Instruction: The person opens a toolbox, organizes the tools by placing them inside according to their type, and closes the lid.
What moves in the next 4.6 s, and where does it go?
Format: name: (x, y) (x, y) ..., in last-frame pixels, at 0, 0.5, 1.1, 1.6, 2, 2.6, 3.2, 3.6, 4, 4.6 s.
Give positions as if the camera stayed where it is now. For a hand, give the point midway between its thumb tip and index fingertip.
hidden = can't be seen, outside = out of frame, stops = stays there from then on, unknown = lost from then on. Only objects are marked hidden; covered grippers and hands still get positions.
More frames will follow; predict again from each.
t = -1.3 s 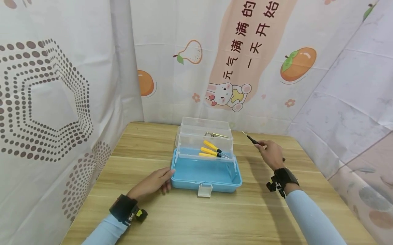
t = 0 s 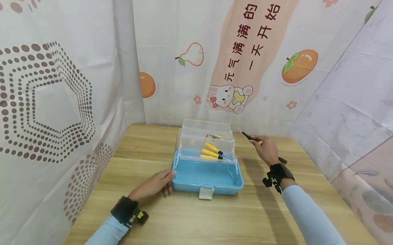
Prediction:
small black screwdriver: (247, 136) (244, 135) (240, 132) (235, 131) (230, 129) (224, 127) (219, 128) stops
right hand: (256, 140) (252, 139) (248, 137) (243, 135) (239, 133) (234, 130) (231, 129) (257, 138) (282, 164) (287, 165)

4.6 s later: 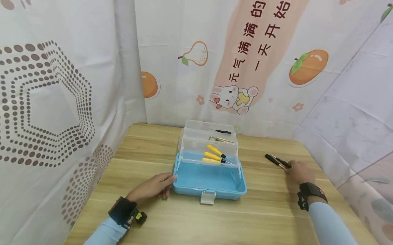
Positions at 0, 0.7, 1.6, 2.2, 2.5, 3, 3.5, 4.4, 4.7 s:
small black screwdriver: (282, 162) (279, 161) (281, 164) (280, 162) (280, 160) (279, 160) (275, 158) (271, 154) (270, 153)
right hand: (292, 169) (288, 167) (288, 169) (288, 167) (287, 165) (285, 164) (282, 162) (277, 158) (276, 157)

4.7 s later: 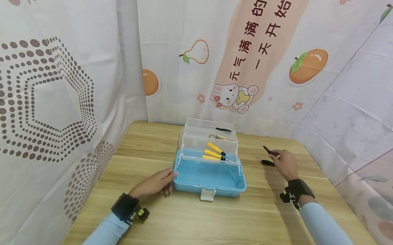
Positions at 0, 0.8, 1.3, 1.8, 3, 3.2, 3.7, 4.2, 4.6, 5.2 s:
small black screwdriver: (269, 151) (268, 149) (265, 147) (264, 146) (257, 142) (255, 141) (252, 139) (249, 138) (247, 135) (243, 133)
right hand: (275, 155) (274, 153) (271, 150) (270, 150) (264, 145) (262, 144) (259, 142) (255, 141) (253, 138) (249, 135)

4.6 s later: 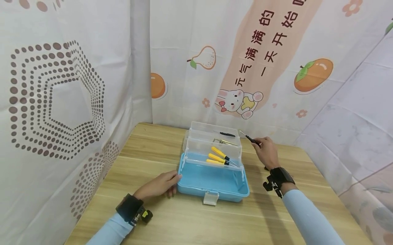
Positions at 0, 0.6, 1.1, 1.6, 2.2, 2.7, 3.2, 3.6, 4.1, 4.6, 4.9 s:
small black screwdriver: (251, 140) (247, 138) (244, 136) (240, 134) (233, 132) (230, 132) stops
long black-handled screwdriver: (276, 170) (276, 170) (276, 170) (276, 170) (276, 170) (276, 170) (276, 170) (281, 171) (283, 172) stops
right hand: (257, 143) (253, 141) (251, 139) (246, 136) (240, 134) (241, 133) (268, 151) (287, 175) (293, 183) stops

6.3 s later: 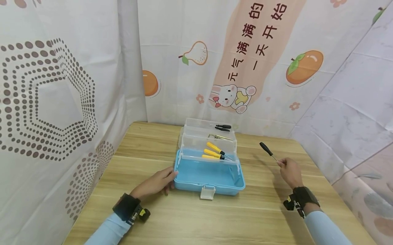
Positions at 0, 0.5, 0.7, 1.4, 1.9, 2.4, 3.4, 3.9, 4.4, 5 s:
long black-handled screwdriver: (271, 154) (271, 153) (269, 151) (267, 149) (265, 147) (262, 146) (256, 140) (252, 136) (247, 134) (241, 134)
right hand: (284, 164) (283, 162) (282, 161) (279, 158) (277, 156) (274, 154) (268, 147) (264, 144) (259, 142) (254, 140)

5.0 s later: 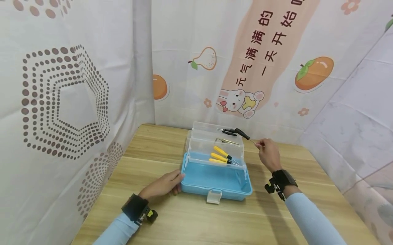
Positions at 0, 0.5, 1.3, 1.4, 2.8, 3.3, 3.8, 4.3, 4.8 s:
long black-handled screwdriver: (249, 138) (243, 136) (235, 131) (234, 131) (219, 132) stops
right hand: (261, 145) (257, 143) (249, 137) (248, 137) (233, 135) (247, 138) (247, 157) (248, 155) (252, 152)

